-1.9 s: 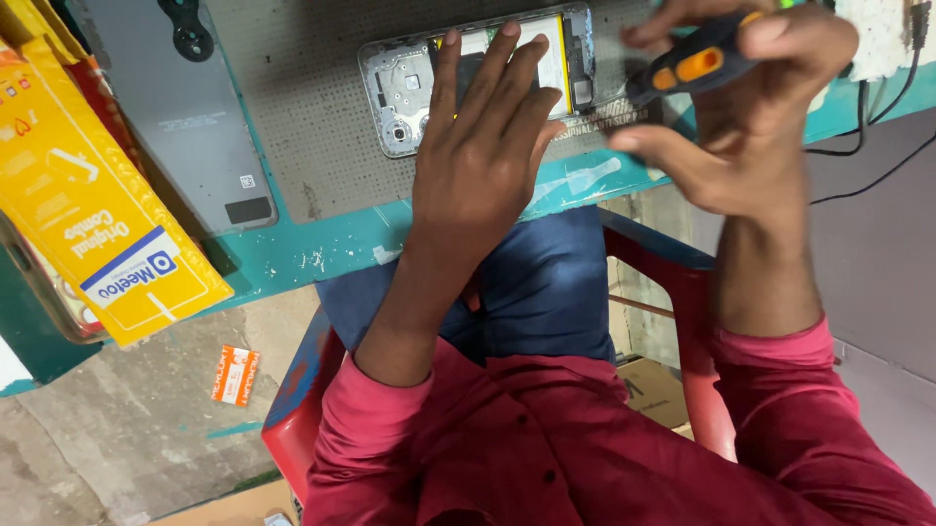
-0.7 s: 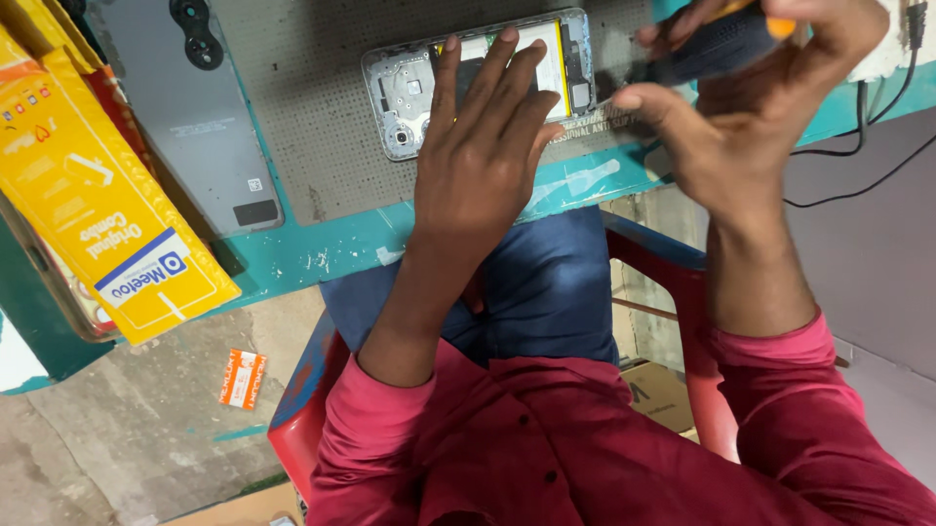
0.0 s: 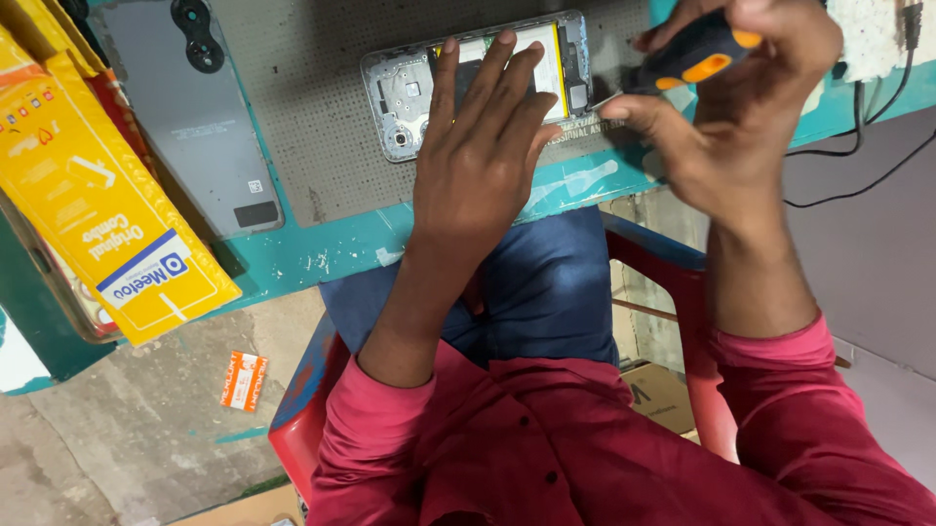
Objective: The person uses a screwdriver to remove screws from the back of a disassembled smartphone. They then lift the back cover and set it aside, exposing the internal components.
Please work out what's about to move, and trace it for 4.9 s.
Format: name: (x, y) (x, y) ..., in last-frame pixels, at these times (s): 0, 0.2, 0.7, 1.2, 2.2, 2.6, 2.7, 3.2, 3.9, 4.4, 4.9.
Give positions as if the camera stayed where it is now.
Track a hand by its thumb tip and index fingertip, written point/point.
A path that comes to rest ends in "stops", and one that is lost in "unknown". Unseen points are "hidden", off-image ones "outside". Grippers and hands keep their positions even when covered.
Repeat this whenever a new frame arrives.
black and orange screwdriver: (690, 57) (688, 70) (675, 49) (686, 56) (693, 58) (695, 38) (693, 57) (718, 11) (704, 23) (749, 44) (765, 33)
left hand: (560, 132)/(544, 103) (560, 133)/(543, 104) (559, 134)/(543, 105) (560, 134)/(543, 105) (561, 132)/(546, 104) (559, 132)/(542, 103) (559, 133)/(542, 104) (561, 133)/(543, 106) (564, 133)/(544, 104) (568, 127)/(560, 128) (555, 127)/(555, 127)
right hand: (604, 113)/(726, 13) (631, 119)/(728, 35) (607, 108)/(728, 2) (617, 132)/(739, 21) (607, 123)/(742, 21) (613, 107)/outside (613, 114)/(738, 8) (658, 43)/outside (629, 53)/outside (660, 83)/outside (692, 72)/outside

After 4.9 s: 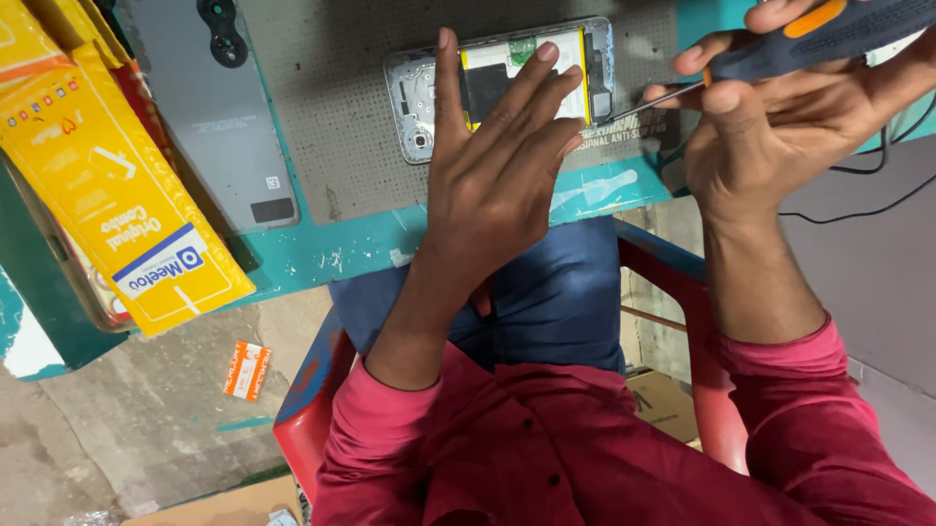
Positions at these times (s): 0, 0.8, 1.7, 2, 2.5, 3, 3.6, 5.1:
black and orange screwdriver: (790, 48) (782, 57) (779, 28) (740, 56) (715, 64) (684, 34) (671, 45) (685, 20)
left hand: (575, 134)/(575, 134) (575, 145)/(583, 150) (545, 164)/(535, 185) (545, 178)/(528, 187) (548, 180)/(535, 184) (525, 169)/(538, 162) (517, 169)/(536, 158) (522, 159)/(533, 155)
right hand: (714, 84)/(927, 19) (716, 92)/outside (695, 54)/outside (651, 80)/(875, 32) (630, 83)/(810, 38) (623, 84)/outside (634, 80)/(714, 4) (626, 75)/outside

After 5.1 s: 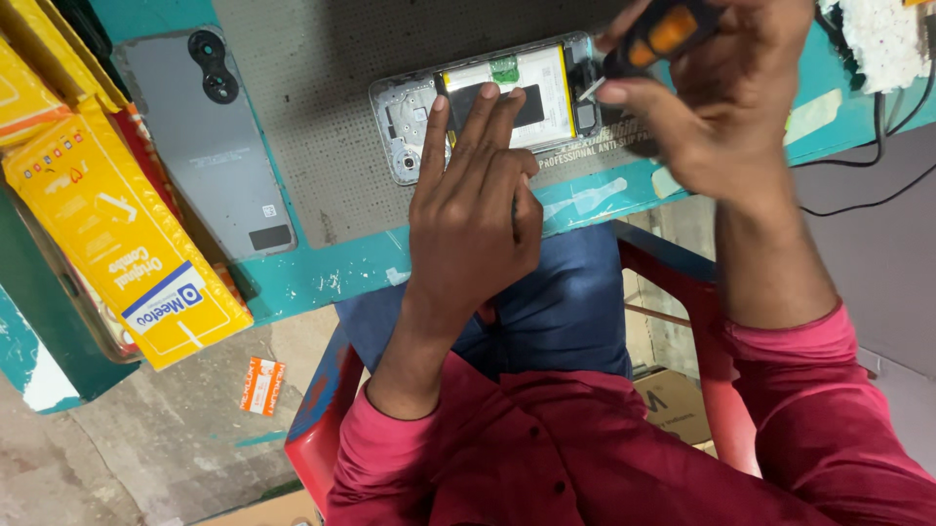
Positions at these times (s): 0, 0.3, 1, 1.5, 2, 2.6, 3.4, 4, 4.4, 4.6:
black and orange screwdriver: (655, 35) (660, 28) (656, 32) (670, 30) (664, 29) (667, 27) (657, 24) (656, 23) (679, 6) (675, 8)
right hand: (606, 89)/outside (602, 85)/outside (608, 90)/outside (610, 103)/outside (627, 83)/outside (610, 85)/outside (598, 96)/outside (615, 86)/outside (657, 34)/outside (651, 36)/outside

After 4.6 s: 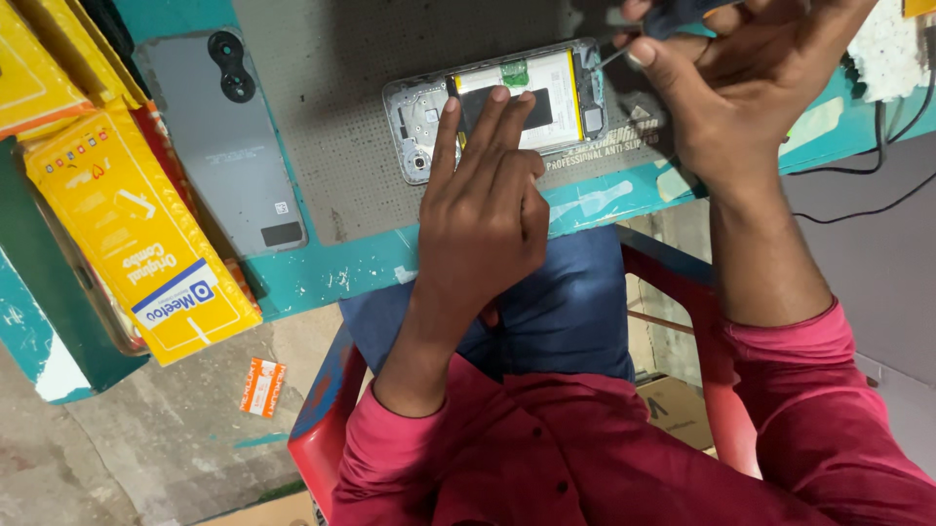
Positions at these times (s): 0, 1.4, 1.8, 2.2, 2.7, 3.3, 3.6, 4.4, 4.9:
black and orange screwdriver: (679, 15) (718, 30) (691, 13) (679, 14) (680, 19) (674, 23) (674, 32) (648, 29) (658, 20)
left hand: (518, 173)/(528, 173) (579, 102)/(559, 107) (386, 78)/(380, 83) (353, 88)/(368, 78) (351, 77)/(353, 73) (382, 84)/(390, 87) (435, 122)/(409, 85) (483, 182)/(395, 88) (336, 136)/(328, 88)
right hand: (655, 41)/outside (653, 68)/outside (654, 46)/outside (653, 40)/outside (656, 40)/outside (631, 59)/outside (618, 73)/outside (637, 48)/outside (624, 70)/outside

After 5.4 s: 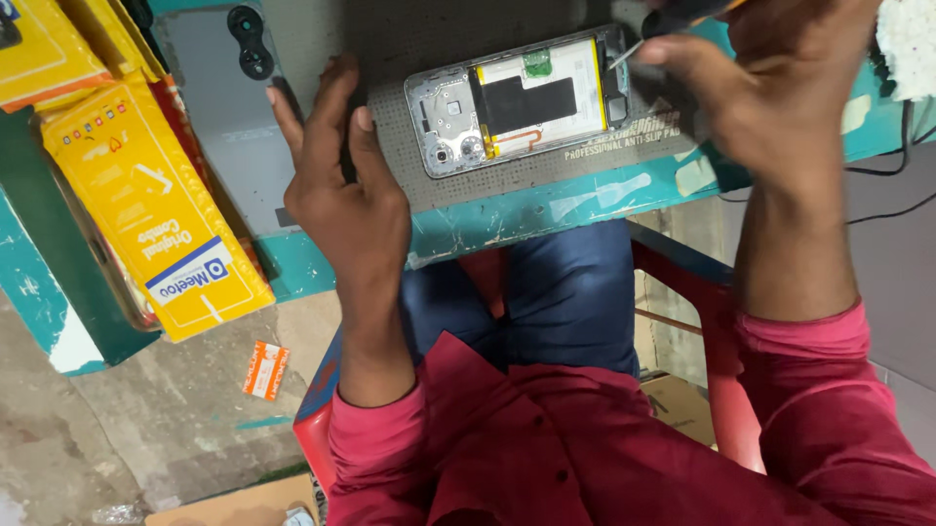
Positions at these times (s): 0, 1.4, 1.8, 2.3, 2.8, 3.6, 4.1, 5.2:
black and orange screwdriver: (679, 13) (682, 3) (692, 6) (683, 1) outside outside outside outside
left hand: (356, 111)/(352, 71) (377, 120)/(367, 76) (384, 120)/(374, 77) (581, 120)/(568, 68) (614, 139)/(571, 52) (615, 138)/(578, 55) stops
right hand: (656, 62)/outside (638, 67)/outside (631, 70)/outside (639, 52)/outside (642, 57)/outside (631, 69)/outside (673, 23)/outside (643, 32)/outside

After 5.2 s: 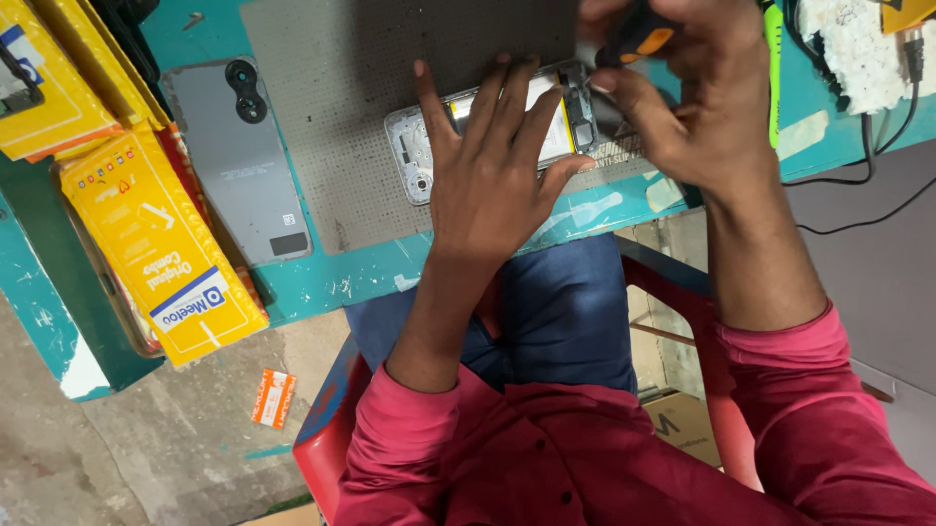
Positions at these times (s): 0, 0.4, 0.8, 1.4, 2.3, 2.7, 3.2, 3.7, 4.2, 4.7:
black and orange screwdriver: (638, 37) (638, 52) (640, 32) (643, 24) (641, 18) (635, 23) (648, 20) stops
right hand: (603, 68)/(667, 2) (615, 72)/(667, 19) (616, 62)/(659, 2) (627, 60)/outside (606, 69)/outside (599, 86)/outside (602, 79)/outside (597, 81)/outside (604, 78)/outside (619, 79)/outside

